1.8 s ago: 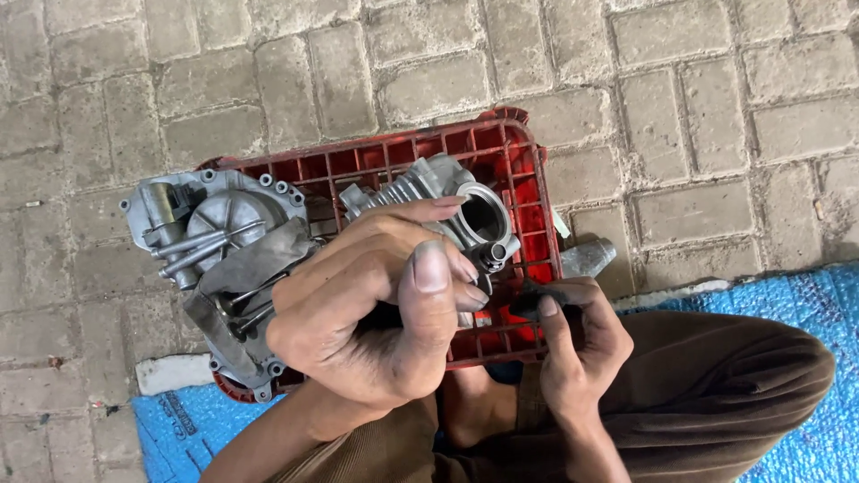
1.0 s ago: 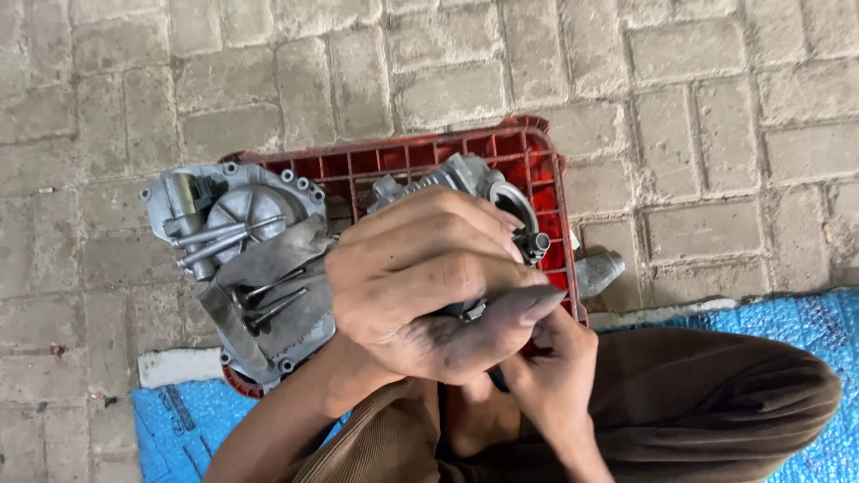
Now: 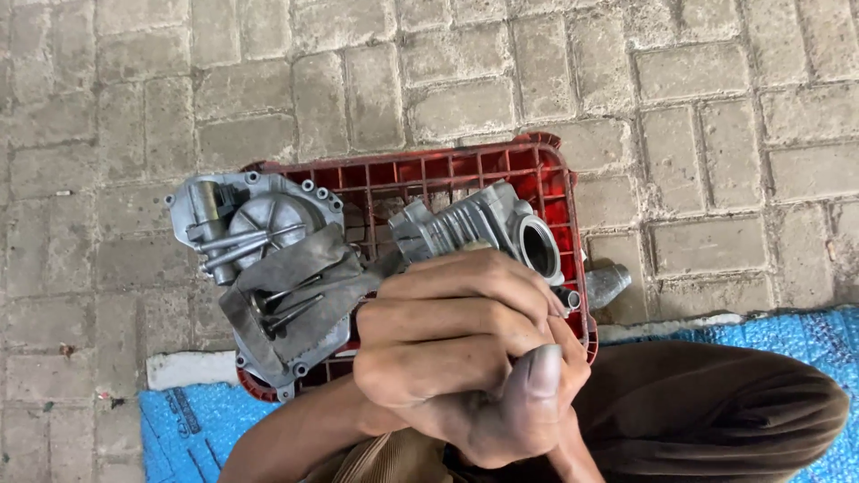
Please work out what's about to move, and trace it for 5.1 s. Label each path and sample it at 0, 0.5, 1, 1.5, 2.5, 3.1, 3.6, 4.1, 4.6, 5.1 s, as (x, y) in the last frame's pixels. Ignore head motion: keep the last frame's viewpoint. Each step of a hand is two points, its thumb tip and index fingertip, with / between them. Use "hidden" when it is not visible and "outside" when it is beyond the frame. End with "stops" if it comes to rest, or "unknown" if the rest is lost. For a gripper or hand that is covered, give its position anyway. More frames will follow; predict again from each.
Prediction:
silver cylinder head with intake pipe: (483, 255) (503, 291) (519, 345) (448, 273) (438, 230) (425, 243) (425, 232) (426, 232) (431, 227) (458, 251)
small dark piece of sandpaper: hidden hidden (532, 353) (538, 324) (530, 305) (530, 303) (533, 306) (538, 310) (518, 311) (518, 353)
left hand: (551, 352)/(527, 391) outside (472, 365)/(447, 398) (249, 155)/(315, 218) (297, 69)/(325, 106) (305, 169)/(311, 170) (305, 174)/(301, 164) (316, 170)/(313, 153) (322, 172)/(321, 169) (362, 169)/(362, 168)
right hand: (508, 382)/(526, 355) (524, 429)/(545, 413) (514, 354)/(535, 344) (541, 326)/(554, 315) (532, 317)/(545, 304) (536, 312)/(547, 302) (537, 313)/(549, 301) (551, 316)/(557, 295) (528, 283)/(528, 318) (526, 334)/(526, 350)

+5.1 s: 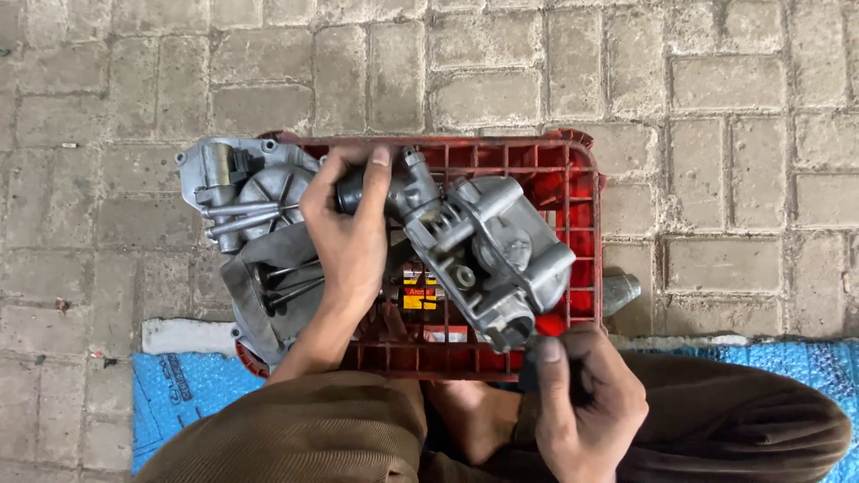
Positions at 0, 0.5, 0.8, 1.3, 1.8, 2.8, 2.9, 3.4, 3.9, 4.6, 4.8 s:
small dark piece of sandpaper: (537, 365) (529, 339) (522, 345) (515, 341) (568, 362) (599, 339) (598, 349) (551, 370) (548, 372) (533, 373) (598, 415)
left hand: (390, 161)/(390, 160) (395, 173)/(379, 153) (394, 178)/(385, 189) (390, 183)/(381, 188) (389, 181)/(380, 190) (389, 182)/(380, 193) (390, 182)/(381, 193) (389, 179)/(383, 192) (389, 182)/(386, 196) stops
right hand: (547, 346)/(546, 363) (518, 357)/(554, 330) (513, 368)/(526, 341) (506, 365)/(518, 340) (565, 369)/(585, 356) (604, 355)/(641, 341) (606, 361)/(627, 349) (552, 414)/(558, 363) (525, 375)/(556, 360) (541, 368)/(543, 366) (597, 411)/(606, 400)

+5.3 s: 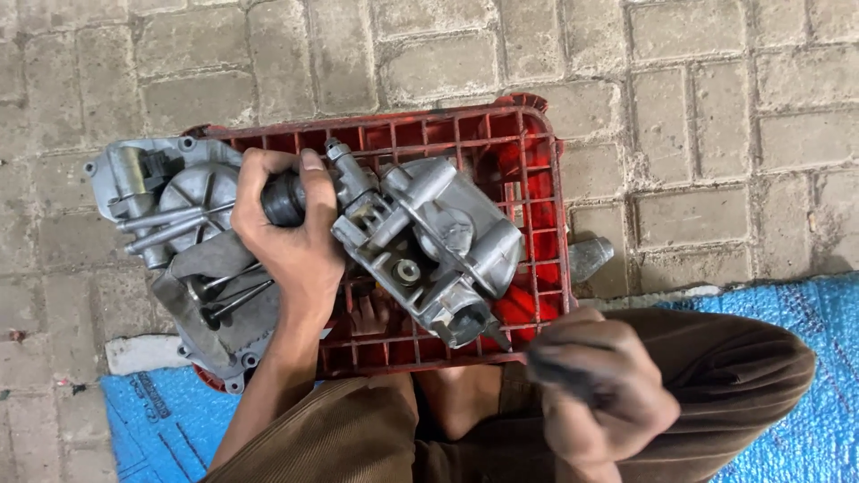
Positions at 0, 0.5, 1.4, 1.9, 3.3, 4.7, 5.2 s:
small dark piece of sandpaper: (557, 373) (545, 278) (543, 284) (531, 302) (527, 297) (528, 248) (527, 236)
right hand: (544, 366)/(550, 349) (532, 298)/(538, 267) (528, 296)/(541, 265) (523, 316)/(543, 301) (507, 302)/(538, 303) (527, 278)/(532, 256) (530, 258)/(531, 231)

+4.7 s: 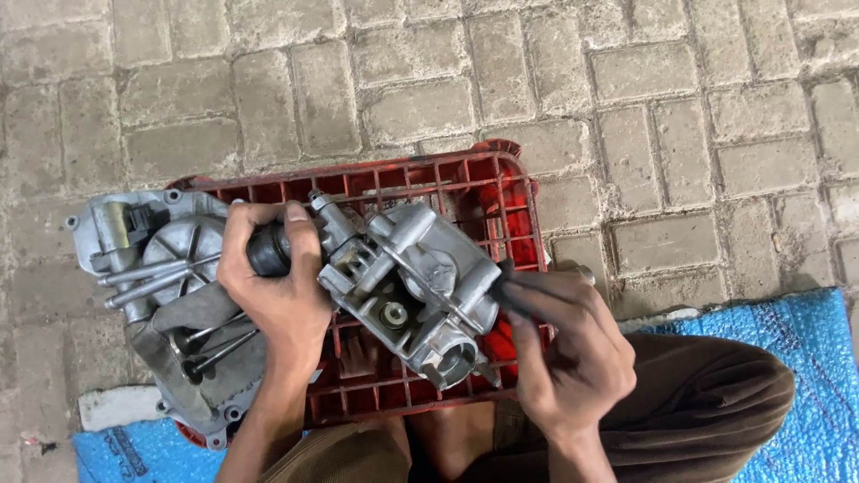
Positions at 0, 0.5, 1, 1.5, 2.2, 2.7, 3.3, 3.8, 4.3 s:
silver cylinder head with intake pipe: (413, 284) (413, 288) (415, 289) (416, 296) (418, 295) (420, 296) (404, 291) (395, 319) (395, 319)
small dark piece of sandpaper: (510, 287) (509, 274) (517, 282) (514, 288) (515, 347) (537, 250) (414, 274) (426, 281) (437, 285)
left hand: (298, 214)/(295, 228) (299, 217)/(295, 233) (301, 216)/(296, 231) (309, 216)/(303, 227) (312, 218)/(304, 228) (311, 219)/(306, 229) (299, 213)/(293, 228) (406, 377)/(419, 416) unknown
right hand: (511, 315)/(514, 295) (513, 295)/(512, 269) (513, 303)/(508, 274) (521, 315)/(523, 290) (528, 362)/(526, 353) (545, 269)/(556, 252) (426, 287)/(415, 260) (443, 299)/(429, 272) (451, 300)/(442, 274)

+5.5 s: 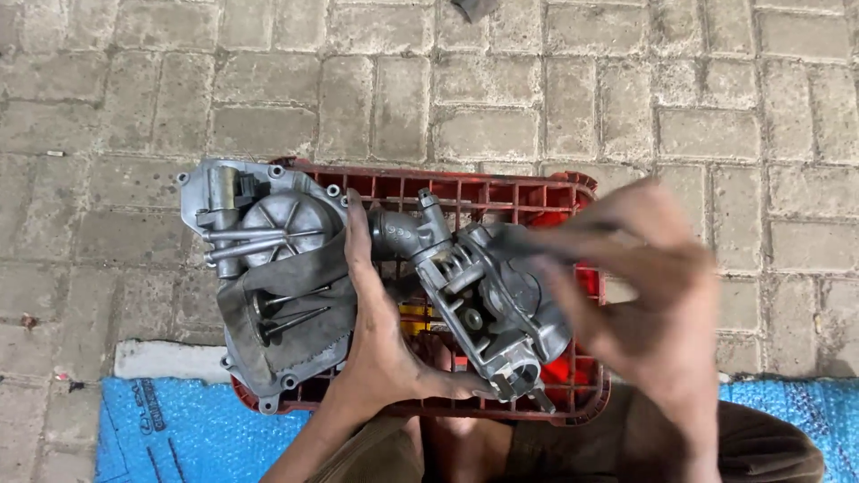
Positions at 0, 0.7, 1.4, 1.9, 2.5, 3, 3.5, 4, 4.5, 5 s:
small dark piece of sandpaper: (517, 243) (545, 287) (554, 326) (597, 278) (581, 289) (581, 292) (571, 291) (555, 367) (509, 365) (503, 374)
left hand: (491, 395)/(354, 214) (489, 397)/(361, 215) (489, 399)/(368, 213) (482, 395)/(371, 217) (477, 384)/(378, 212) (473, 378)/(376, 215) (466, 393)/(375, 220) (484, 424)/(387, 240) (491, 404)/(422, 228) (493, 393)/(429, 231)
right hand: (536, 263)/(532, 245) (553, 303)/(539, 289) (584, 338)/(562, 329) (615, 291)/(616, 279) (575, 308)/(578, 286) (570, 310)/(574, 290) (573, 301)/(578, 290) (564, 391)/(589, 368) (508, 396)/(527, 376) (519, 390)/(516, 369)

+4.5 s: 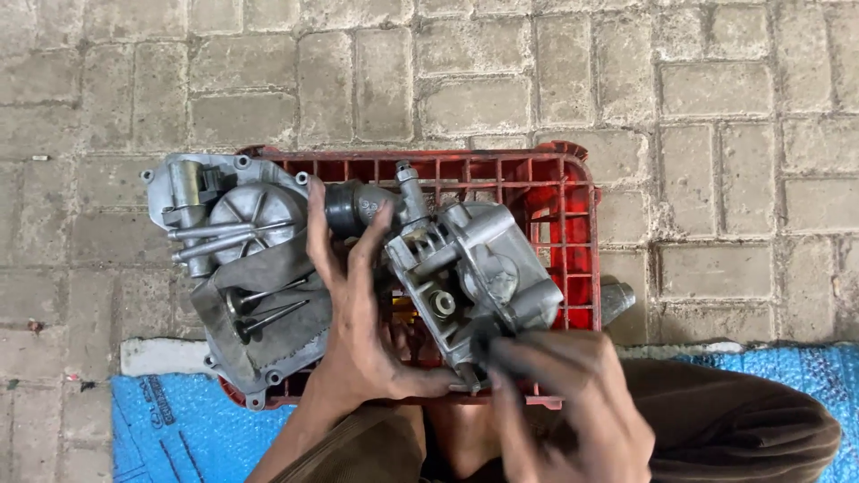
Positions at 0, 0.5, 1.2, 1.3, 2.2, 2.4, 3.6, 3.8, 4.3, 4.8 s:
silver cylinder head with intake pipe: (467, 282) (467, 279) (466, 274) (462, 275) (463, 276) (461, 275) (450, 273) stops
small dark piece of sandpaper: (489, 343) (483, 353) (487, 354) (504, 341) (462, 338) (450, 339) (465, 327) (450, 337) (470, 326) (458, 351)
left hand: (471, 384)/(388, 206) (477, 373)/(397, 209) (479, 380)/(394, 204) (473, 384)/(393, 204) (477, 364)/(390, 205) (467, 374)/(389, 203) (469, 380)/(378, 204) (473, 378)/(383, 204) (468, 380)/(381, 206) (465, 377)/(384, 206)
right hand: (490, 374)/(506, 354) (501, 368)/(496, 347) (492, 379)/(498, 360) (501, 362)/(504, 348) (474, 356)/(475, 332) (483, 369)/(457, 350) (474, 348)/(474, 327) (467, 361)/(459, 337) (495, 317)/(480, 315) (506, 358)/(464, 345)

